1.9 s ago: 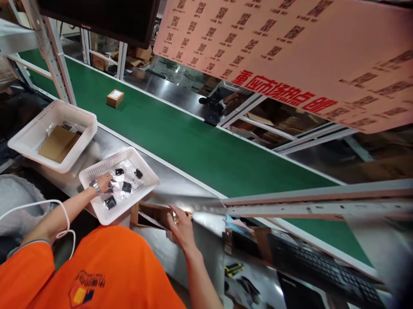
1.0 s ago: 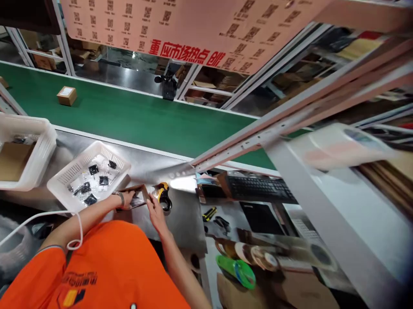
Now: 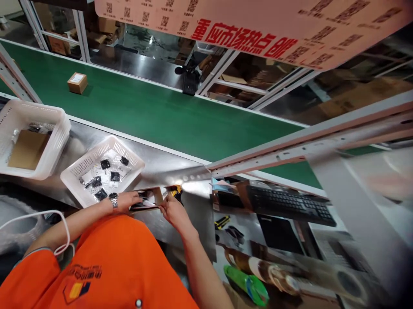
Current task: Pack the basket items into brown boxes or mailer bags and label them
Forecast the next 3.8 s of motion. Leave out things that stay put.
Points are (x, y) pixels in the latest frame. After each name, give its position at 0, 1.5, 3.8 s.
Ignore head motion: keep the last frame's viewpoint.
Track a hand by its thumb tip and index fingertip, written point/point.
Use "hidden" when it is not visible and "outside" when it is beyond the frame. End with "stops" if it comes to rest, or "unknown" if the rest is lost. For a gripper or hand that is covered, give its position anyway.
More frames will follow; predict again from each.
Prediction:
bunch of bagged black parts: (104, 179) (116, 173) (145, 201)
left hand: (132, 209)/(143, 204) (102, 195)/(102, 190) (139, 208)/(145, 200)
right hand: (159, 206)/(159, 207) (118, 188)/(115, 168) (153, 205)/(147, 188)

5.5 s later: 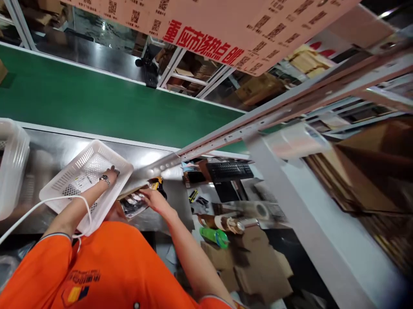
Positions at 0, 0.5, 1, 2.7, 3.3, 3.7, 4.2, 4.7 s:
small brown cardboard box: (134, 202) (134, 203) (131, 202) (131, 207) (125, 210) stops
single bagged black part: hidden (117, 173) hidden (137, 212) hidden hidden hidden hidden
right hand: (143, 199)/(139, 195) (147, 205)/(144, 206) (137, 201)/(137, 196) (136, 210)/(140, 210) (130, 211)/(129, 210) (134, 211)/(130, 207) (134, 215)/(129, 210) (132, 217)/(129, 201)

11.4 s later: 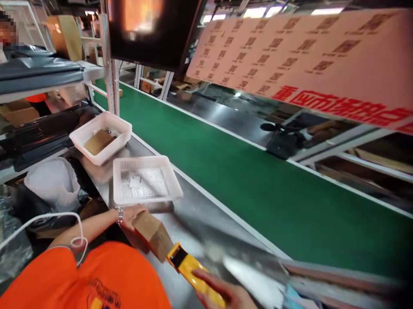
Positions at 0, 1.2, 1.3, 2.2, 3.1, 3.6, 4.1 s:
small brown cardboard box: (152, 233) (152, 231) (152, 231) (156, 231) (163, 231) (168, 221) (168, 221)
yellow and black tape dispenser: (195, 275) (176, 252) (179, 250) (203, 265) stops
white shipping label: (136, 182) (136, 182) (136, 182) (136, 182) (138, 185) (162, 202) (168, 219)
left hand: (138, 235)/(151, 217) (132, 222)/(147, 207) (132, 222)/(147, 207) (145, 226)/(158, 219) (136, 191)/(136, 187) (152, 200)/(160, 201) (166, 233)/(162, 229)
right hand: (189, 277)/(180, 263) (177, 256)/(176, 250) (179, 256)/(180, 249) (150, 239)/(176, 236) (168, 222)/(180, 219) (176, 203)/(163, 207) (173, 224)/(165, 224)

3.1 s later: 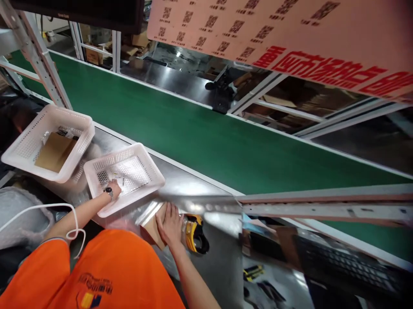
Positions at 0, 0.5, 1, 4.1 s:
small brown cardboard box: (157, 225) (158, 213) stops
white shipping label: (119, 184) (147, 196) (158, 213) (156, 211)
left hand: (119, 194)/(118, 189) (139, 202)/(146, 199) (162, 232)/(157, 228) (149, 255)/(156, 242)
right hand: (158, 213)/(167, 203) (163, 198)/(151, 204) (168, 226)/(159, 224) (184, 268)/(177, 257)

